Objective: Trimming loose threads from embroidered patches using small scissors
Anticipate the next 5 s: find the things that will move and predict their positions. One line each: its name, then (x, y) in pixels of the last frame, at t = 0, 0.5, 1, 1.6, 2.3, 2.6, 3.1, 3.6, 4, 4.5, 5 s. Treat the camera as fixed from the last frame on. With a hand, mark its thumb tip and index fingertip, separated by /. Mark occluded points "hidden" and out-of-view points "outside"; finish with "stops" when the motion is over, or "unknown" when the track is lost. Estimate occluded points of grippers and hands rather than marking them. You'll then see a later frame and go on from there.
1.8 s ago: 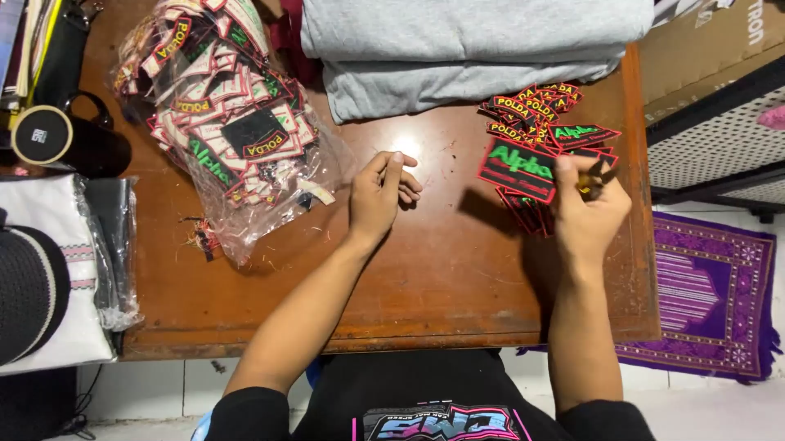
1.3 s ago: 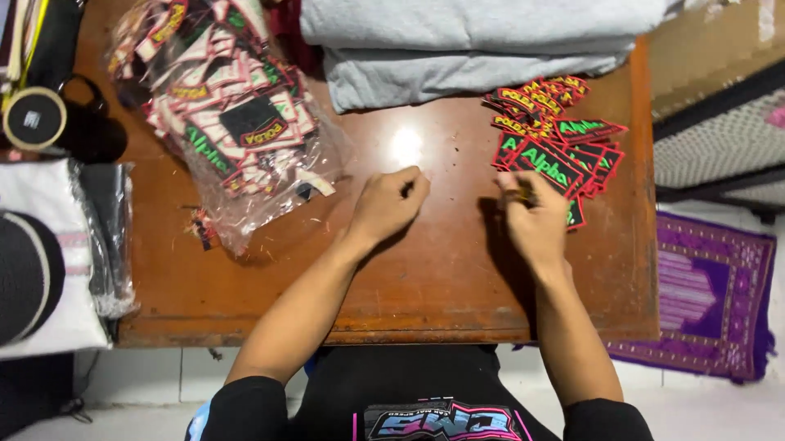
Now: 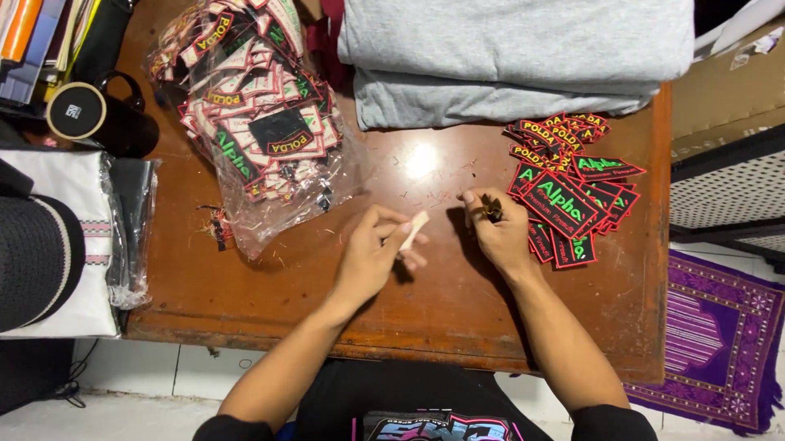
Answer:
small curved POLDA patch: (413, 230) (448, 195) (458, 186) (464, 195) (453, 194) (459, 191) (459, 191) (460, 183) (449, 188) stops
small yellow thread snips: (489, 208) (474, 217) (501, 205) (501, 204) (497, 200) (519, 197) (497, 201) (506, 200) (498, 201) (492, 202) (512, 192)
left hand: (407, 227)/(406, 220) (443, 183)/(454, 189) (448, 184)/(446, 175) (458, 198)/(458, 194) (445, 187)/(452, 196) (443, 185)/(450, 194) (453, 190)/(458, 191) (437, 182)/(451, 171) (456, 196)/(452, 177) (442, 182)/(449, 181) (445, 188)/(451, 186)
right hand: (469, 194)/(463, 202) (452, 204)/(455, 181) (471, 194)/(470, 181) (475, 189)/(470, 188) (464, 198)/(474, 187) (493, 176)/(478, 175) (465, 189)/(462, 196) (478, 182)/(472, 189) (466, 185)/(464, 189) (458, 197)/(470, 179) (484, 178)/(475, 189)

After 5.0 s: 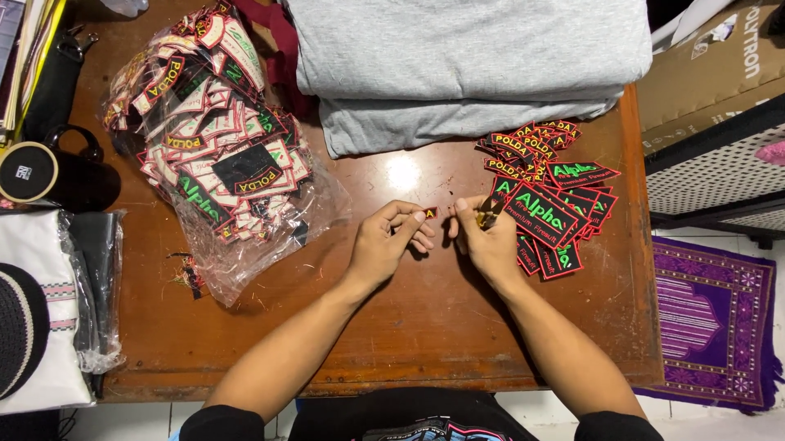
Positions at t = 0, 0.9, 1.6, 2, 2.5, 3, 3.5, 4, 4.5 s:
small curved POLDA patch: (421, 216) (409, 223) (416, 208) (412, 207) (409, 205) (407, 203) (413, 210) (410, 216) (410, 219)
small yellow thread snips: (488, 213) (466, 228) (461, 206) (452, 208) (448, 213) (460, 208) (455, 209) stops
left hand: (420, 215)/(426, 213) (428, 221)/(431, 219) (412, 206)/(417, 208) (409, 203)/(415, 204) (407, 202)/(413, 203) (403, 201)/(408, 202) (414, 206)/(418, 206) (416, 213)/(419, 211) (419, 214)/(424, 213)
right hand: (459, 201)/(451, 213) (435, 221)/(433, 221) (454, 216)/(457, 193) (455, 217)/(455, 194) (447, 223)/(449, 200) (448, 223)/(452, 198) (457, 218)/(453, 198) (454, 220)/(445, 206) (451, 219)/(442, 209)

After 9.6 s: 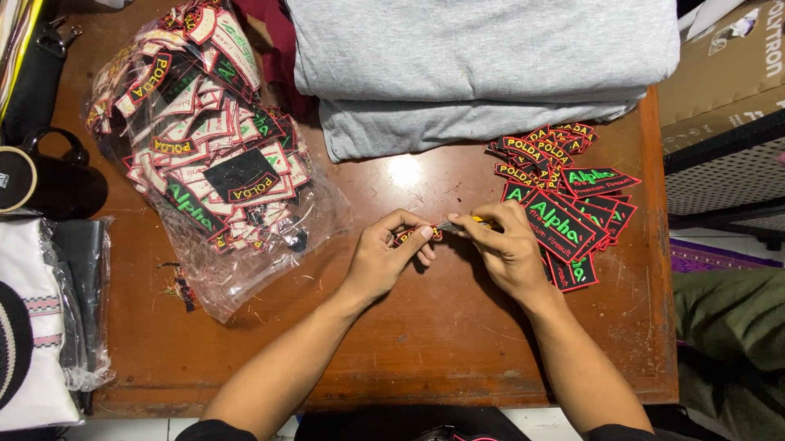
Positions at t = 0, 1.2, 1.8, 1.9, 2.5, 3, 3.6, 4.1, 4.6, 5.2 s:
right hand: (462, 232)/(455, 220) (464, 231)/(453, 222) (468, 228)/(459, 216) (469, 229)/(460, 217) (471, 231)/(453, 226) stops

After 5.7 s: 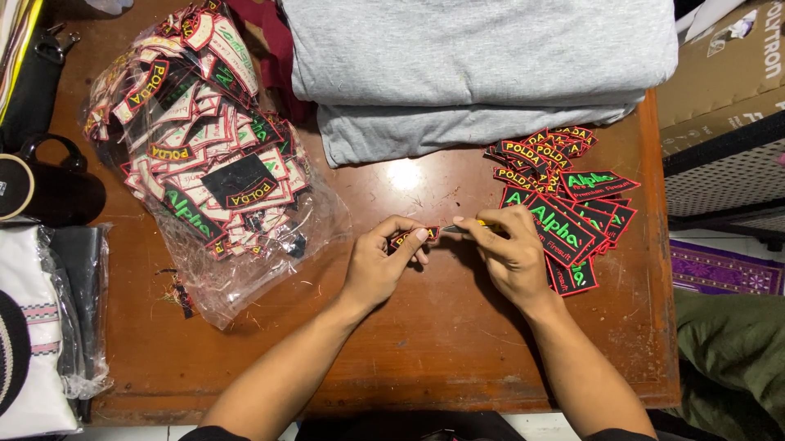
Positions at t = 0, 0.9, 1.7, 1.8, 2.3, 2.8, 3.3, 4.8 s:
small yellow thread snips: (469, 225) (461, 230) (461, 232) (461, 231) (461, 231) (461, 231) (463, 227) (450, 231)
left hand: (426, 233)/(431, 232) (423, 231)/(428, 231) (424, 231)/(429, 232) (424, 231)/(429, 232) (425, 233)/(429, 233) (419, 227)/(424, 227) (419, 226)/(424, 226) (416, 226)/(428, 210)
right hand: (474, 232)/(460, 224) (476, 233)/(453, 231) (473, 233)/(449, 232) (474, 233)/(450, 232) (475, 233)/(451, 231) (474, 234)/(454, 231) (478, 232)/(454, 223) (454, 241)/(448, 222)

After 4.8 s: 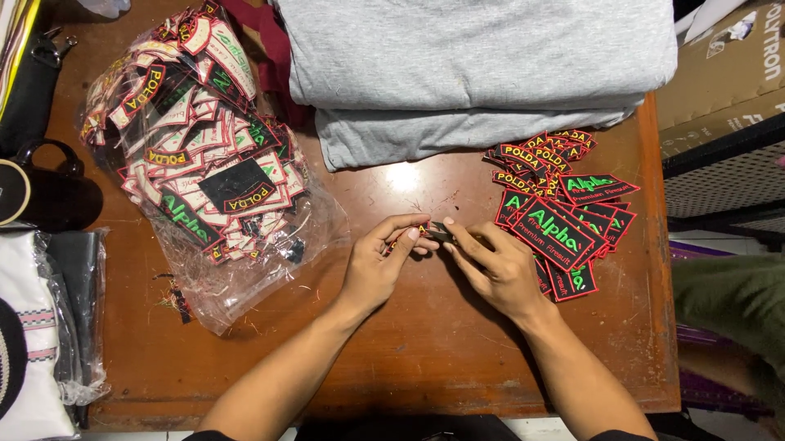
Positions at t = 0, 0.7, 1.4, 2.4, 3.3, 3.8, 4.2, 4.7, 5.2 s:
left hand: (415, 232)/(427, 216) (417, 232)/(426, 219) (427, 243)/(429, 236) (423, 238)/(426, 234) stops

